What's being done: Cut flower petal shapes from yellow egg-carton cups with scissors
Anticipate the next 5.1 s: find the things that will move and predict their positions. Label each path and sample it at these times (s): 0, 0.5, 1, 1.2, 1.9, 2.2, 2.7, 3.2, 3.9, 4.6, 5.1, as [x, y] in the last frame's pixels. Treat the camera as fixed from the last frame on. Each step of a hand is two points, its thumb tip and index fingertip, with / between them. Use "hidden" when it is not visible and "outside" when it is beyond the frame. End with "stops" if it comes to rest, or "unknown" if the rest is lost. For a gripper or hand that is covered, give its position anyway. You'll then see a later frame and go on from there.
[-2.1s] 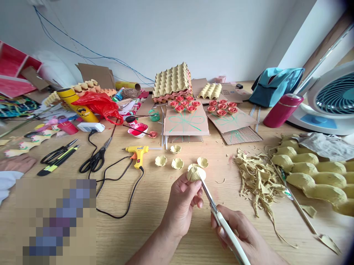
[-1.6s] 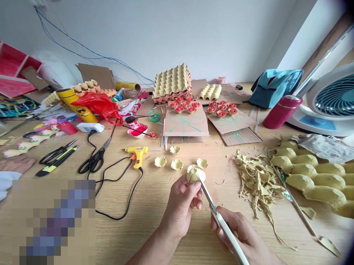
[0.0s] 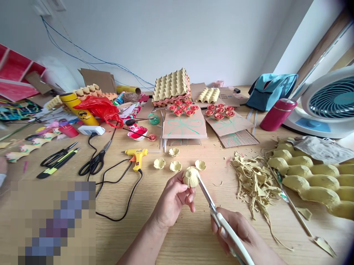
yellow egg-carton cup: [191, 177] [194, 175] [193, 175] [193, 175] [196, 176] [196, 176] [184, 170] [185, 174] [193, 175] [194, 178] [194, 178]
left hand: [189, 186]/[190, 183] [196, 183]/[194, 182] [196, 184]/[193, 188] [198, 184]/[194, 186] [197, 184]/[198, 184] [198, 183]/[197, 183] [186, 178]/[186, 176] [181, 177]/[182, 175] [193, 182]/[193, 184] [200, 185]/[195, 188] [200, 185]/[196, 187]
right hand: [215, 228]/[219, 241] [209, 227]/[214, 237] [214, 235]/[216, 237] [211, 229]/[214, 234] [211, 224]/[218, 237] [212, 225]/[221, 240] [209, 231]/[222, 240] [209, 230]/[219, 242] [207, 228]/[218, 237] [208, 227]/[213, 236] [207, 229]/[214, 237]

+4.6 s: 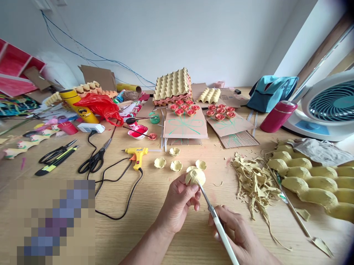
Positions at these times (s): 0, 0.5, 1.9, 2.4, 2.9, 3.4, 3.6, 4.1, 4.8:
white-handled scissors: [215, 217] [215, 217] [215, 217] [213, 219] [228, 206] [220, 187] [219, 190] [216, 195] [214, 197]
yellow egg-carton cup: [195, 177] [196, 178] [195, 177] [189, 171] [178, 163] [175, 175] [176, 180] stops
left hand: [202, 185]/[196, 188] [202, 185]/[197, 187] [201, 185]/[196, 189] [192, 179]/[189, 181] [179, 169]/[177, 173] [170, 184]/[178, 183] [173, 188]/[180, 188] [183, 189]/[173, 176] [179, 183]/[175, 177]
right hand: [209, 227]/[213, 236] [208, 228]/[215, 236] [210, 226]/[224, 238] [206, 231]/[221, 238] [226, 217]/[222, 227] [214, 199]/[212, 200] [214, 197]/[212, 200] [211, 203]/[211, 205] [209, 206]/[212, 212]

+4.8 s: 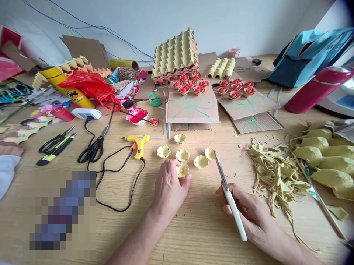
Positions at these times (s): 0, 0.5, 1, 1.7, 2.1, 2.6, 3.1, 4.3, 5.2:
white-handled scissors: [227, 192] [228, 190] [242, 185] [253, 185] [250, 185] [239, 185] [232, 190] [225, 188] [227, 192]
yellow egg-carton cup: [182, 171] [175, 169] stops
yellow egg-carton cup: [201, 162] [201, 162] [201, 162] [201, 162] [203, 161] [207, 169] [208, 172] [209, 176] [216, 182]
left hand: [186, 173]/[181, 168] [178, 173]/[175, 163] [177, 170]/[176, 162] [199, 173]/[204, 171] [201, 167]/[203, 171] [207, 169]/[204, 168] [212, 173]/[205, 173] [214, 178]/[209, 175] [217, 184]/[214, 181]
right hand: [222, 203]/[225, 208] [223, 201]/[226, 204] [236, 193]/[230, 195] [250, 195]/[236, 190] [247, 196]/[234, 192] [235, 193]/[230, 196] [231, 198]/[236, 207] [226, 201]/[233, 199] [224, 208]/[232, 204]

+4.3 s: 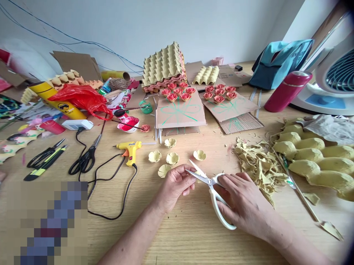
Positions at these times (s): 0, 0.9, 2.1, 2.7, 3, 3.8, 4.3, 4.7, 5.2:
white-handled scissors: [213, 186] [215, 190] [215, 194] [217, 190] [221, 188] [228, 172] [221, 177] [222, 180] [231, 174]
yellow egg-carton cup: [196, 175] [202, 180] [194, 179] [196, 182] [198, 182] [202, 196] [207, 205] [208, 205] [209, 187]
left hand: [199, 177]/[196, 175] [202, 182]/[200, 180] [203, 183]/[199, 184] [200, 183]/[197, 182] [201, 182]/[195, 184] [208, 197]/[206, 185] [218, 210]/[207, 196] [215, 196]/[208, 191] [218, 199]/[212, 178]
right hand: [214, 199]/[220, 196] [213, 206]/[220, 201] [214, 210]/[226, 212] [217, 199]/[227, 207] [217, 198]/[223, 206] [217, 197]/[214, 181] [210, 204]/[214, 192] [209, 205]/[212, 194] [215, 196]/[218, 183]

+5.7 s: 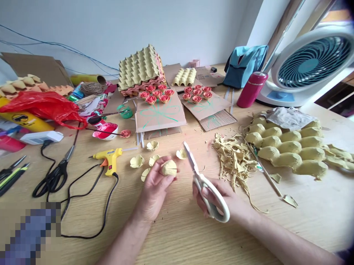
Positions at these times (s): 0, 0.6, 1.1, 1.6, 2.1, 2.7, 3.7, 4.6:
white-handled scissors: [200, 179] [201, 180] [196, 187] [196, 187] [195, 189] [197, 190] hidden [205, 165]
yellow egg-carton cup: [169, 169] [172, 169] [167, 169] [171, 173] [174, 177] [174, 176] [171, 177] [184, 180]
left hand: [176, 174]/[171, 159] [178, 174]/[172, 161] [174, 175]/[167, 162] [178, 179]/[172, 167] [184, 184]/[176, 171] [185, 185]/[176, 171] [179, 185]/[173, 167] [192, 185]/[184, 171]
right hand: [198, 190]/[196, 199] [198, 187]/[202, 199] [195, 198]/[202, 202] [194, 200]/[201, 202] [192, 207]/[200, 202] [193, 208]/[202, 206] unknown

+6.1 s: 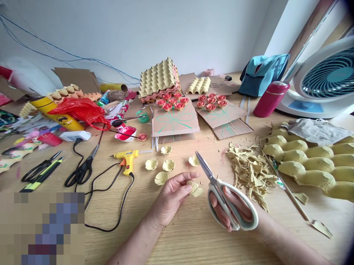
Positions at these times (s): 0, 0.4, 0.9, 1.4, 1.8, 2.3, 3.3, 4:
white-handled scissors: [216, 186] [213, 193] [209, 191] [209, 191] [209, 192] [210, 193] [209, 199] [209, 201]
yellow egg-carton cup: [195, 189] [190, 179] [188, 174] [191, 177] [193, 181] [197, 184] [197, 188] [188, 186]
left hand: [194, 186]/[197, 177] [191, 179]/[187, 175] [185, 176]/[182, 172] [193, 180]/[186, 173] [195, 182]/[188, 173] [198, 185]/[194, 171] [198, 187]/[192, 168] [190, 191]/[186, 162]
right hand: [220, 188]/[212, 206] [211, 206]/[218, 210] [212, 201]/[217, 204] [211, 204]/[216, 205] [210, 205]/[215, 204] [209, 208]/[213, 201] [208, 214]/[219, 216] [209, 216]/[221, 219]

